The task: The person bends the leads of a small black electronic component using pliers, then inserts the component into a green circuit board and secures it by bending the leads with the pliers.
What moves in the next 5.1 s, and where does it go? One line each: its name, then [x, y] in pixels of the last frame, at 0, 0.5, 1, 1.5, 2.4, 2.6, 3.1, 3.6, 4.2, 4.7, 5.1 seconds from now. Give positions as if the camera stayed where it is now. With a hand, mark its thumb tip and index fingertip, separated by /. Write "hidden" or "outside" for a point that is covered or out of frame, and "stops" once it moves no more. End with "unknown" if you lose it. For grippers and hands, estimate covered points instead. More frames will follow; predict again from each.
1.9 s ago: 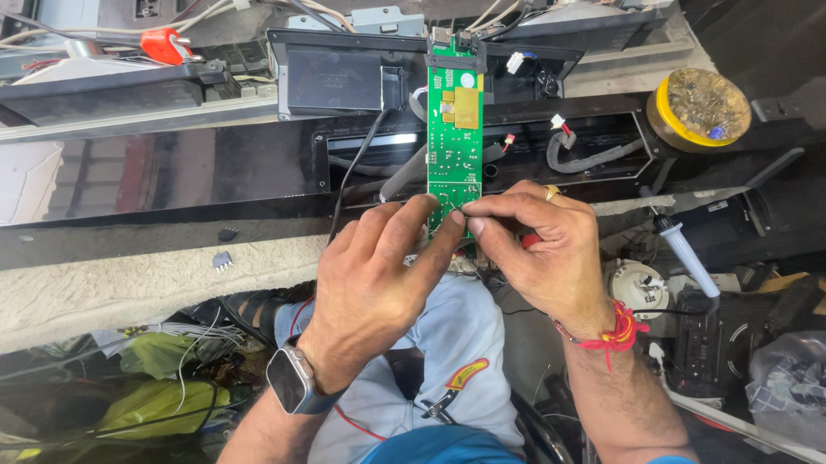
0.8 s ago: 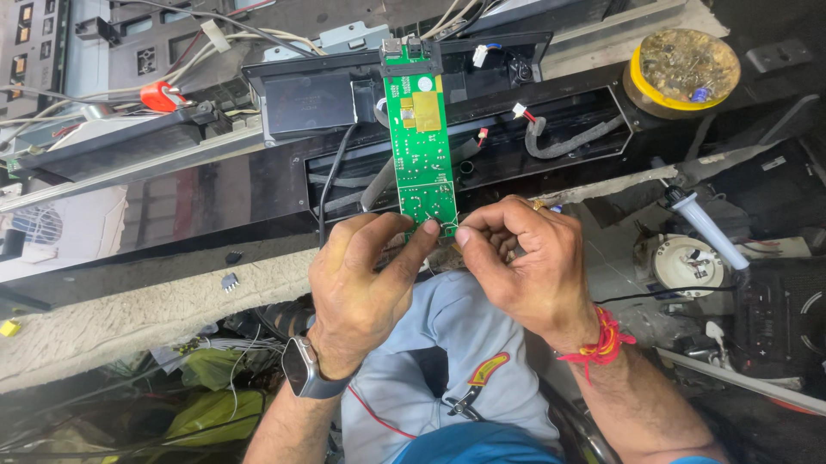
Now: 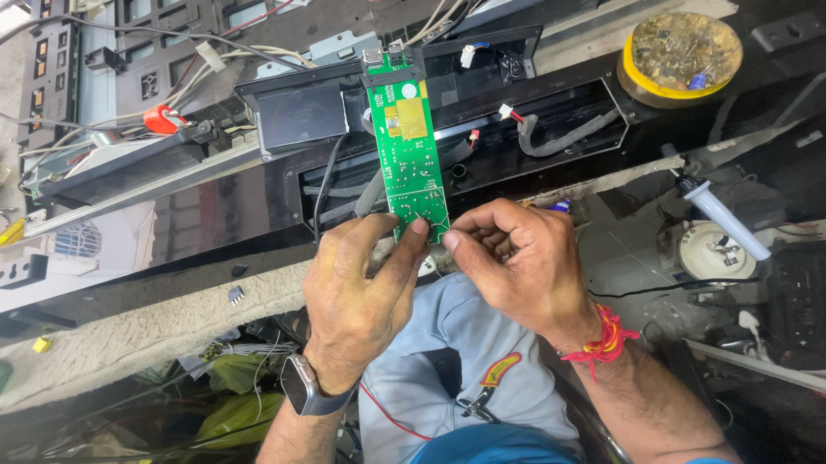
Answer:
red-handled needle-nose pliers: hidden hidden hidden hidden hidden hidden hidden hidden [570, 275] [553, 263] [482, 250]
left hand: [421, 248]/[425, 222] [422, 252]/[425, 222] [430, 257]/[425, 221] [429, 258]/[423, 218] [405, 255]/[425, 227] [391, 263]/[417, 238] [420, 246]/[427, 218] [417, 239]/[426, 203] [423, 243]/[420, 215] [433, 242]/[421, 215] [422, 241]/[421, 209]
right hand: [453, 235]/[458, 228] [451, 239]/[459, 236] [456, 233]/[463, 231] [463, 226]/[468, 225] [505, 400]/[500, 374] [528, 405]/[528, 380] [483, 292]/[486, 275] [455, 191]/[450, 164] [552, 288]/[561, 263] [555, 273]/[559, 261] [484, 262]/[484, 249]

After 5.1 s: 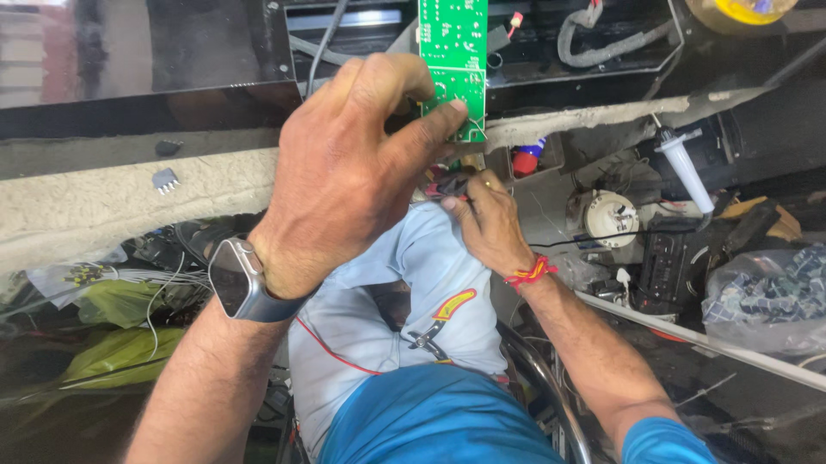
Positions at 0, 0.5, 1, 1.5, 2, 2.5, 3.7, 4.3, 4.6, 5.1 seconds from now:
red-handled needle-nose pliers: [452, 186] [448, 179] [494, 216] [543, 263] [580, 186] [571, 173] [601, 147] [586, 208] stops
small component with thin wire leads: [474, 125] [474, 123] [475, 122] [477, 122] [477, 124] [478, 122] [494, 89] [479, 152] [482, 163] [479, 153]
left hand: [437, 152]/[455, 108] [437, 150]/[456, 104] [439, 145]/[460, 102] [438, 139]/[461, 103] [441, 143]/[462, 106] [442, 154]/[461, 103] [464, 161]/[468, 59] [472, 130]/[442, 183] [479, 150]/[436, 195] [469, 142]/[437, 185]
right hand: [452, 198]/[453, 185] [440, 182]/[450, 168] [492, 215]/[480, 197] [538, 360]/[518, 235] [620, 265]/[590, 146] [616, 250]/[584, 140] [669, 221]/[607, 98] [647, 276]/[596, 146] [659, 276]/[585, 157] [656, 282]/[603, 146]

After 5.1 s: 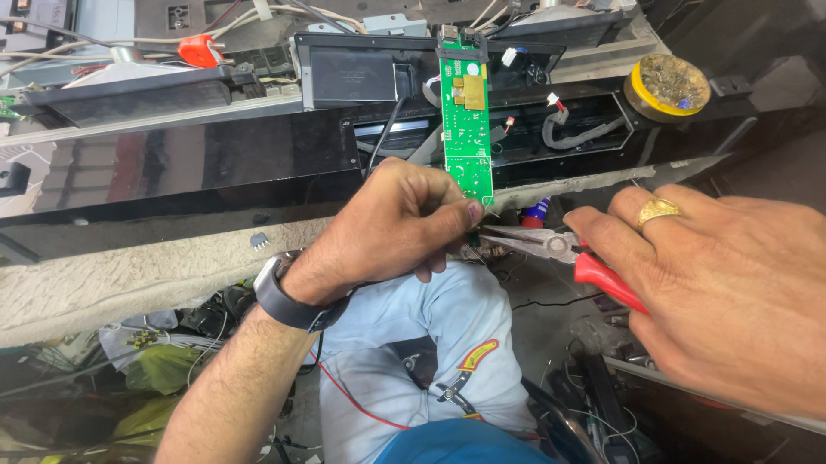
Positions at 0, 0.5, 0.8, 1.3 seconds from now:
red-handled needle-nose pliers: [577, 256] [575, 263] [575, 267] [571, 275]
small component with thin wire leads: [488, 217] [489, 224] [490, 232] [487, 238]
left hand: [480, 209]/[458, 241] [483, 218]/[451, 251] [484, 226]/[455, 255] [481, 234]/[444, 255]
right hand: [642, 313]/[582, 209] [639, 321]/[580, 214] [639, 325]/[583, 215] [630, 313]/[565, 232]

